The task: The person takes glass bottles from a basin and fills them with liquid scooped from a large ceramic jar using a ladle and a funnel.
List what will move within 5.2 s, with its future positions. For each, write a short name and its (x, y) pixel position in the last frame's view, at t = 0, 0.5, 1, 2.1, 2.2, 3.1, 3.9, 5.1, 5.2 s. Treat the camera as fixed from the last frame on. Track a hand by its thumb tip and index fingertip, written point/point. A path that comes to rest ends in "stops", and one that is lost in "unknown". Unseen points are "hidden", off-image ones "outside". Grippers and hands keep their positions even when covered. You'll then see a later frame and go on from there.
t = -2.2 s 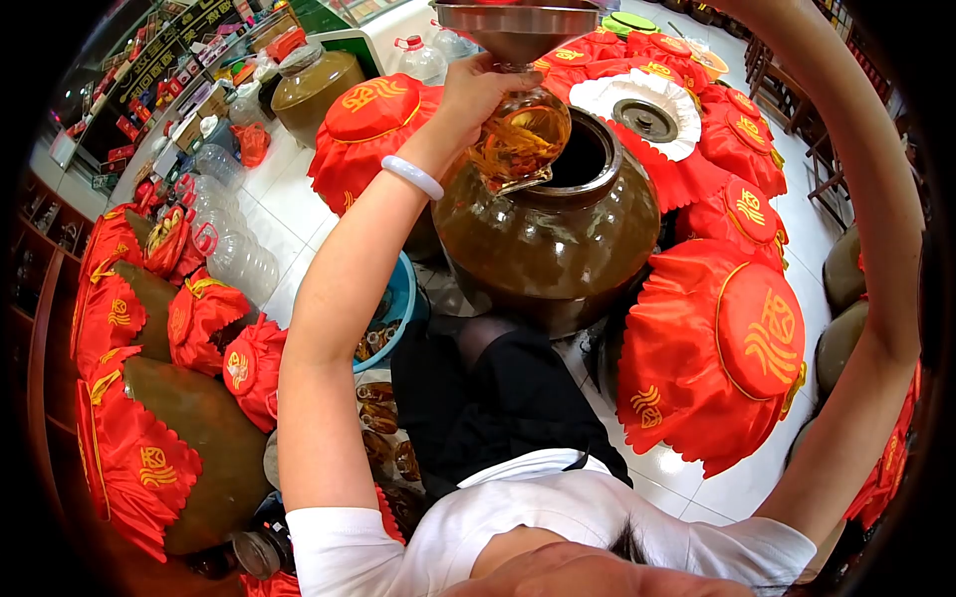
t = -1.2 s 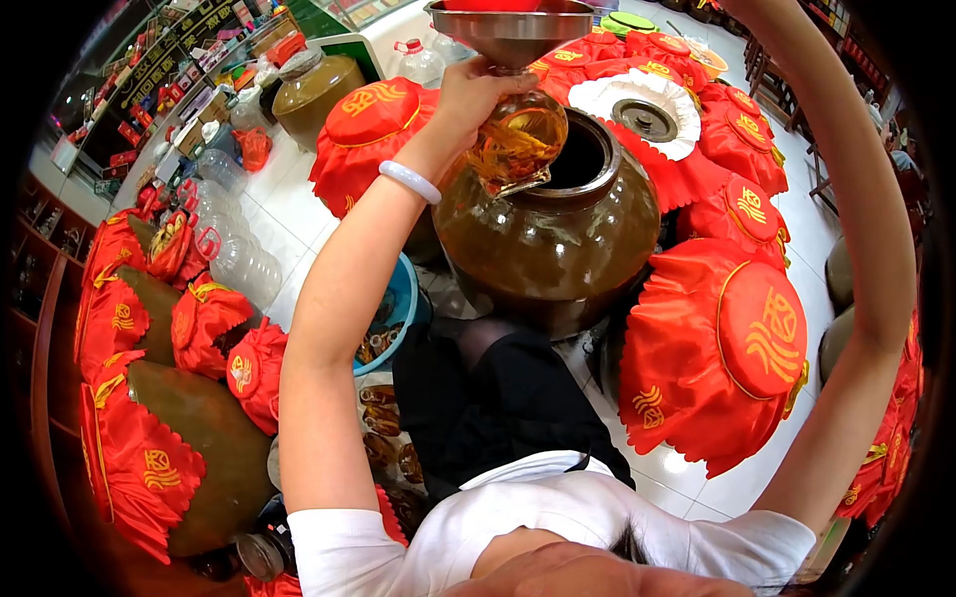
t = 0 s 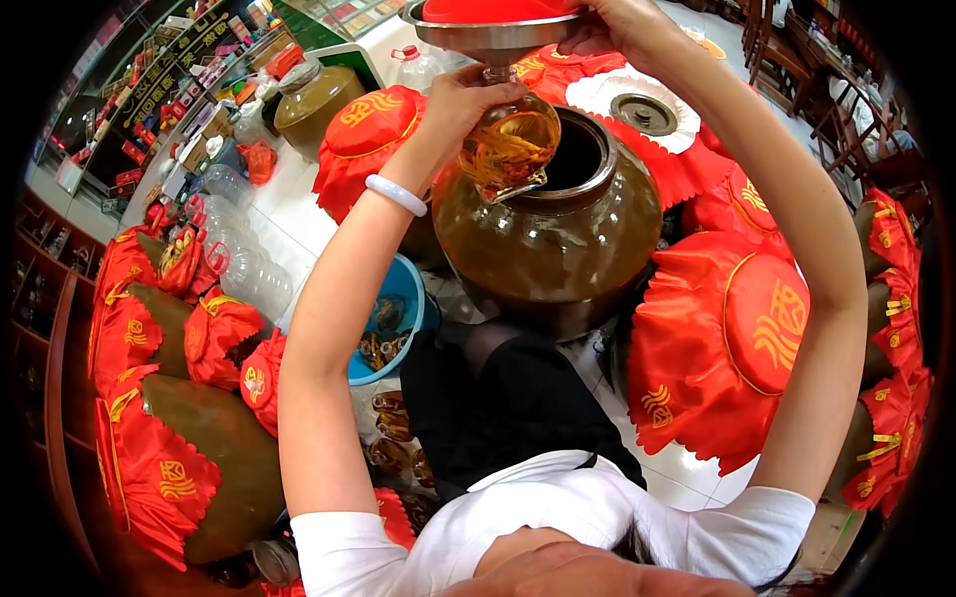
glass bottle with herbs: (508, 142) (507, 141) (508, 139) (483, 149) (484, 147) (483, 131) (485, 129) (477, 118) (472, 120)
metal funnel: (494, 37) (534, 16) (583, 78) (577, 123) (576, 127) (555, 147) (562, 140) (557, 159) (558, 161)
red plastic ladle: (493, 9) (546, 23) (588, 39) (584, 83) (583, 88) (552, 110) (557, 104) (561, 125) (560, 127)
left hand: (521, 88)/(513, 76) (523, 123)/(512, 81) (513, 142)/(499, 105) (491, 151)/(476, 122) (494, 149)/(479, 122) (485, 126)/(472, 105) (493, 129)/(478, 103) (482, 124)/(459, 85) (476, 127)/(455, 89)
right hand: outside/(553, 17) outside (638, 49)/(627, 62) (632, 86)/(614, 85) (628, 87)/(612, 86) (590, 101)/(591, 114) (596, 90)/(583, 86) (598, 116)/(588, 117) (598, 118)/(587, 117)

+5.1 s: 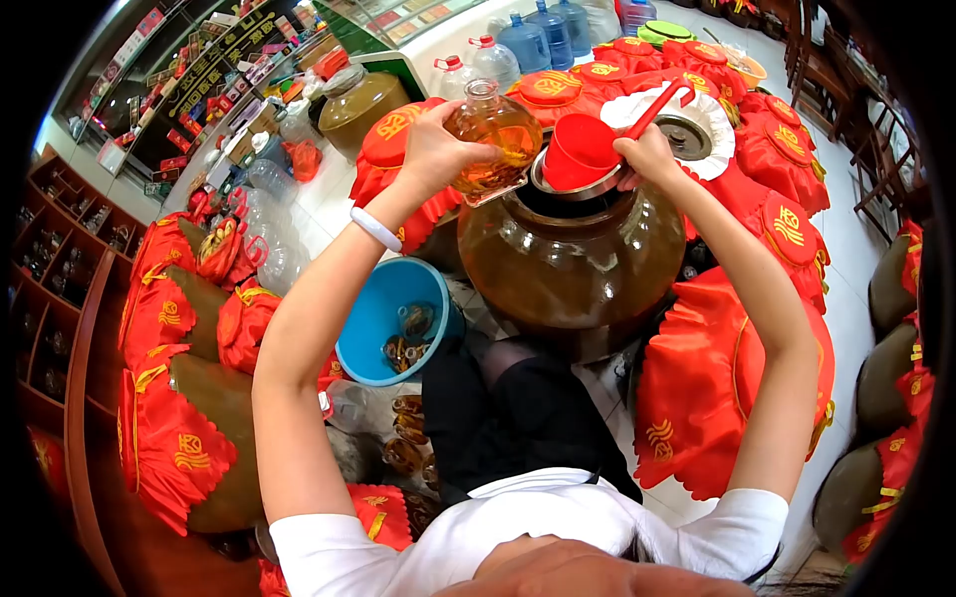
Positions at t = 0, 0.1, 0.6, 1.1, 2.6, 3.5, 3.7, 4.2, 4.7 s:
glass bottle with herbs: (491, 145) (487, 147) (490, 151) (499, 157) (416, 213) (344, 440) (360, 445) (365, 438) (335, 366)
metal funnel: (577, 185) (577, 187) (580, 181) (583, 175) (568, 195) (611, 156) (617, 161) (622, 162) (639, 161)
red plastic ladle: (581, 151) (581, 153) (578, 144) (582, 136) (566, 163) (606, 138) (610, 140) (615, 140) (632, 138)
left hand: (495, 151)/(475, 111) (490, 155)/(470, 115) (499, 156)/(484, 117) (510, 159)/(501, 121) (423, 227)/(401, 183) (353, 444)/(326, 434) (368, 451)/(342, 444) (371, 441)/(351, 436) (339, 370)/(323, 363)
right hand: (618, 142)/(609, 142) (618, 144)/(608, 142) (619, 132)/(610, 140) (623, 122)/(620, 134) (608, 157)/(598, 159) (640, 140)/(642, 148) (645, 141)/(646, 146) (650, 142)/(653, 149) (668, 143)/(668, 148)

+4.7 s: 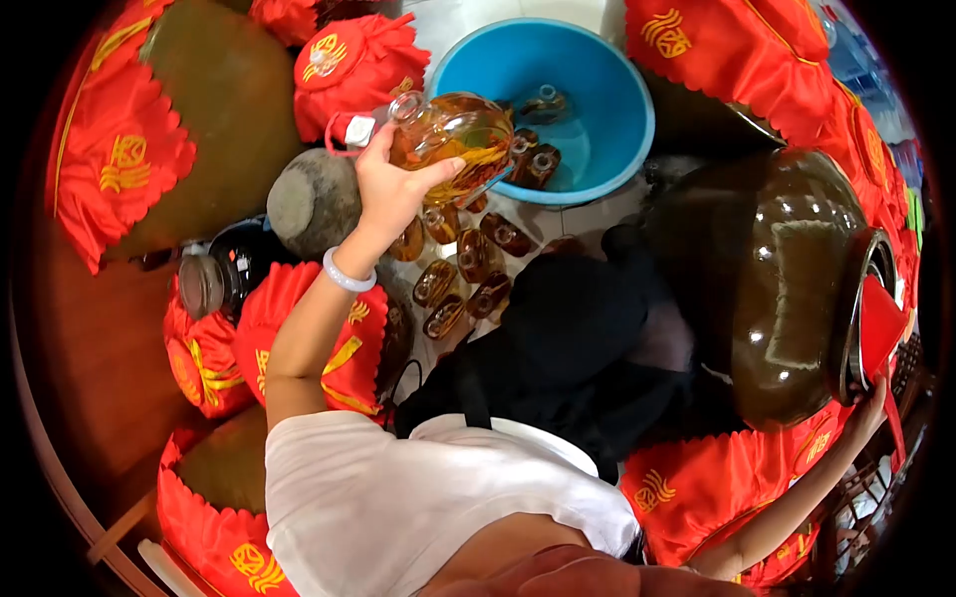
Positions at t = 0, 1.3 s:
glass bottle with herbs: (454, 145) (583, 135)
metal funnel: (865, 334) (845, 418)
red plastic ladle: (881, 324) (876, 383)
left hand: (458, 159)/(430, 120) (594, 142)/(568, 126)
right hand: (881, 378)/(876, 369) (872, 432)/(871, 421)

